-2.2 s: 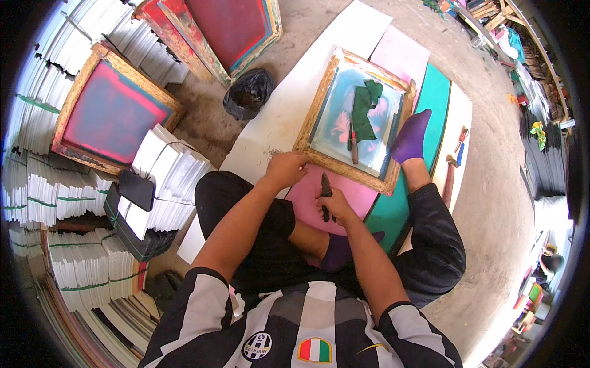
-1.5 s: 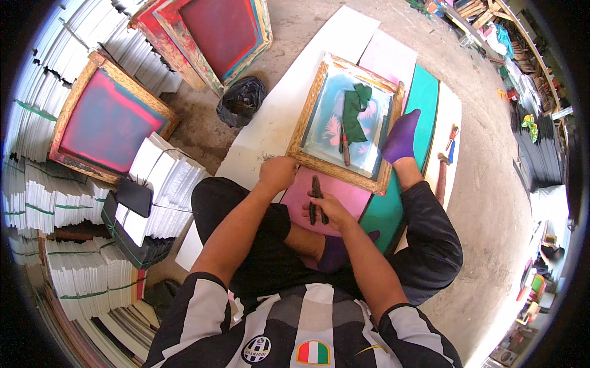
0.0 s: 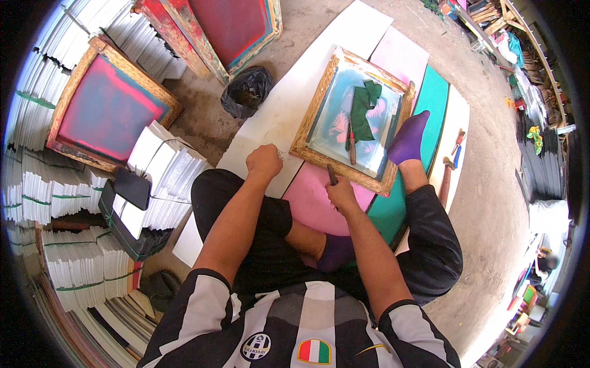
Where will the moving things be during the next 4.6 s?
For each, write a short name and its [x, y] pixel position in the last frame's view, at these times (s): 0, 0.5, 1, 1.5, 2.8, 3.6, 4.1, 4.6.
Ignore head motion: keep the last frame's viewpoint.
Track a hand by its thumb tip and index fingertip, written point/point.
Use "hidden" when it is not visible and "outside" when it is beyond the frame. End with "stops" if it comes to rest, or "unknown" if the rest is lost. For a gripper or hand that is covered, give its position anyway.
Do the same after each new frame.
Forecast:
black pliers: [335, 183] [323, 189] [324, 188] [326, 185] [315, 190] [332, 181] [331, 181] [328, 189]
left hand: [280, 160]/[270, 156] [306, 170]/[307, 164] [282, 159]/[281, 159] [271, 160]/[263, 155] [301, 170]/[300, 167] [282, 160]/[279, 161] [275, 157]/[271, 157] [282, 161]/[278, 156]
right hand: [329, 185]/[330, 184] [318, 195]/[315, 191] [315, 187]/[315, 183] [319, 183]/[319, 183] [308, 196]/[306, 190] [323, 184]/[325, 179] [324, 181]/[326, 176] [320, 190]/[323, 195]

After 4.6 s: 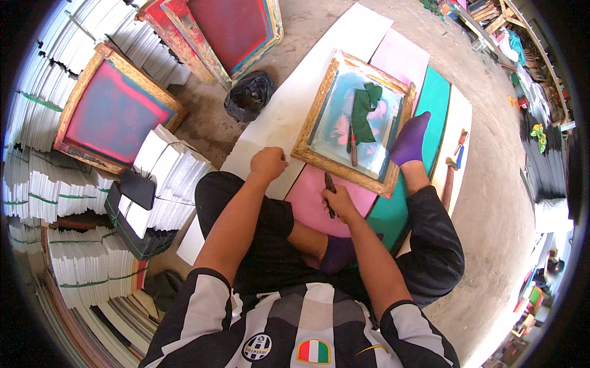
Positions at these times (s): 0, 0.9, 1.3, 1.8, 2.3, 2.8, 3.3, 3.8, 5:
left hand: [285, 164]/[281, 159] [275, 160]/[272, 160] [277, 163]/[271, 160] [290, 167]/[280, 163] [295, 166]/[284, 165] [295, 168]/[282, 165] [292, 168]/[281, 167] [306, 174]/[307, 167] [269, 157]/[264, 154]
right hand: [323, 192]/[325, 197] [319, 184]/[319, 188] [320, 184]/[321, 187] [318, 183]/[320, 186] [318, 183]/[318, 186] [319, 187]/[319, 186] [315, 189]/[315, 185] [311, 199]/[311, 194] [330, 187]/[331, 182]

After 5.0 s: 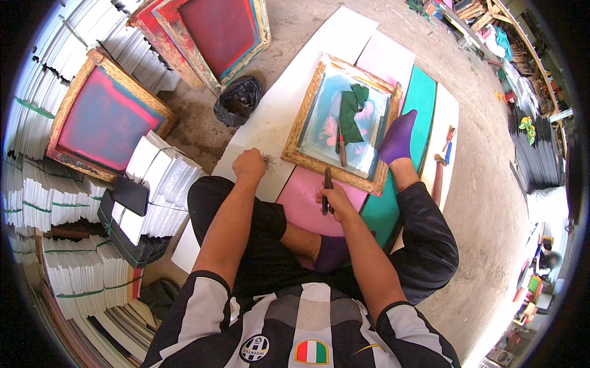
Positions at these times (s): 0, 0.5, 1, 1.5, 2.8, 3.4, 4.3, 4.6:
black pliers: [328, 188] [329, 187] [329, 187] [328, 189] [335, 187] [335, 187] [313, 193] [307, 192]
left hand: [259, 160]/[254, 158] [270, 168]/[258, 162] [275, 167]/[263, 162] [275, 165]/[266, 165] [268, 167]/[263, 165] [274, 169]/[263, 164] [293, 176]/[292, 168] [297, 179]/[295, 174]
right hand: [321, 188]/[321, 183] [321, 187]/[322, 187] [323, 188]/[323, 188] [321, 190]/[322, 188] [328, 185]/[327, 187] [328, 188]/[330, 190] [308, 196]/[308, 197] [301, 198]/[301, 196]

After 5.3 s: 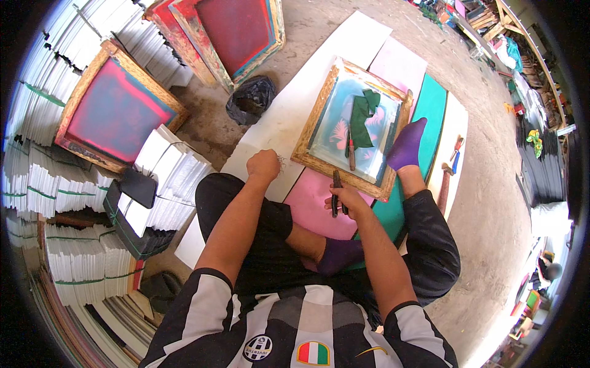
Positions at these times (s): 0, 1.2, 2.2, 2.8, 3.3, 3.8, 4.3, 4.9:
black pliers: [338, 190] [334, 190] [326, 193] [344, 187] [339, 188] [333, 191] [309, 194] [331, 191]
left hand: [274, 163]/[270, 162] [288, 163]/[276, 164] [284, 166]/[282, 165] [284, 166]/[281, 164] [277, 165]/[273, 161] [278, 167]/[272, 162] [299, 175]/[297, 173] [279, 164]/[278, 162]
right hand: [331, 187]/[331, 186] [329, 190]/[333, 188] [320, 195]/[317, 192] [336, 188]/[338, 192] [332, 189]/[335, 194] [325, 192]/[328, 195] [302, 202]/[301, 200] [324, 189]/[324, 193]

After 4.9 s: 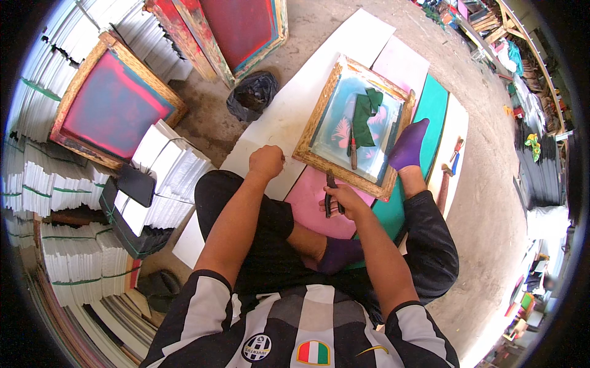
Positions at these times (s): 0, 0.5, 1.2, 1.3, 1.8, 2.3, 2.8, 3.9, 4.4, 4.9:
black pliers: [332, 190] [339, 185] [335, 187] [332, 187] [316, 191] [320, 190] [337, 186] [331, 186] [314, 190] [311, 191]
left hand: [280, 161]/[278, 160] [268, 160]/[265, 157] [281, 161]/[271, 158] [280, 162]/[270, 158] [302, 174]/[305, 166] [286, 165]/[283, 163] [279, 165]/[269, 160] [290, 162]/[280, 162] [302, 175]/[303, 170] [289, 167]/[286, 166]
right hand: [325, 188]/[324, 191] [332, 183]/[333, 189] [328, 188]/[329, 192] [326, 187]/[328, 189] [309, 195]/[311, 200] [313, 189]/[313, 191] [330, 184]/[333, 188] [326, 185]/[328, 188] [307, 193]/[309, 197] [304, 193]/[304, 194]

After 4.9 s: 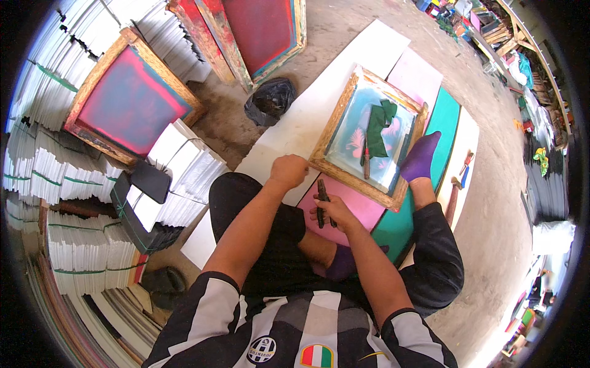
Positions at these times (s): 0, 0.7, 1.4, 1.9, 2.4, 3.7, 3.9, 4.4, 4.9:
black pliers: [323, 198] [348, 192] [343, 193] [343, 194] [328, 200] [339, 193] stops
left hand: [303, 173]/[300, 172] [296, 173]/[283, 165] [305, 171]/[290, 168] [304, 172]/[290, 172] [324, 184]/[325, 177] [298, 172]/[282, 164] [302, 171]/[285, 166] [305, 171]/[291, 172] [312, 181]/[302, 178]
right hand: [316, 200]/[315, 201] [340, 190]/[341, 195] [337, 194]/[339, 199] [335, 193]/[337, 196] [321, 202]/[323, 206] [330, 194]/[333, 196] stops

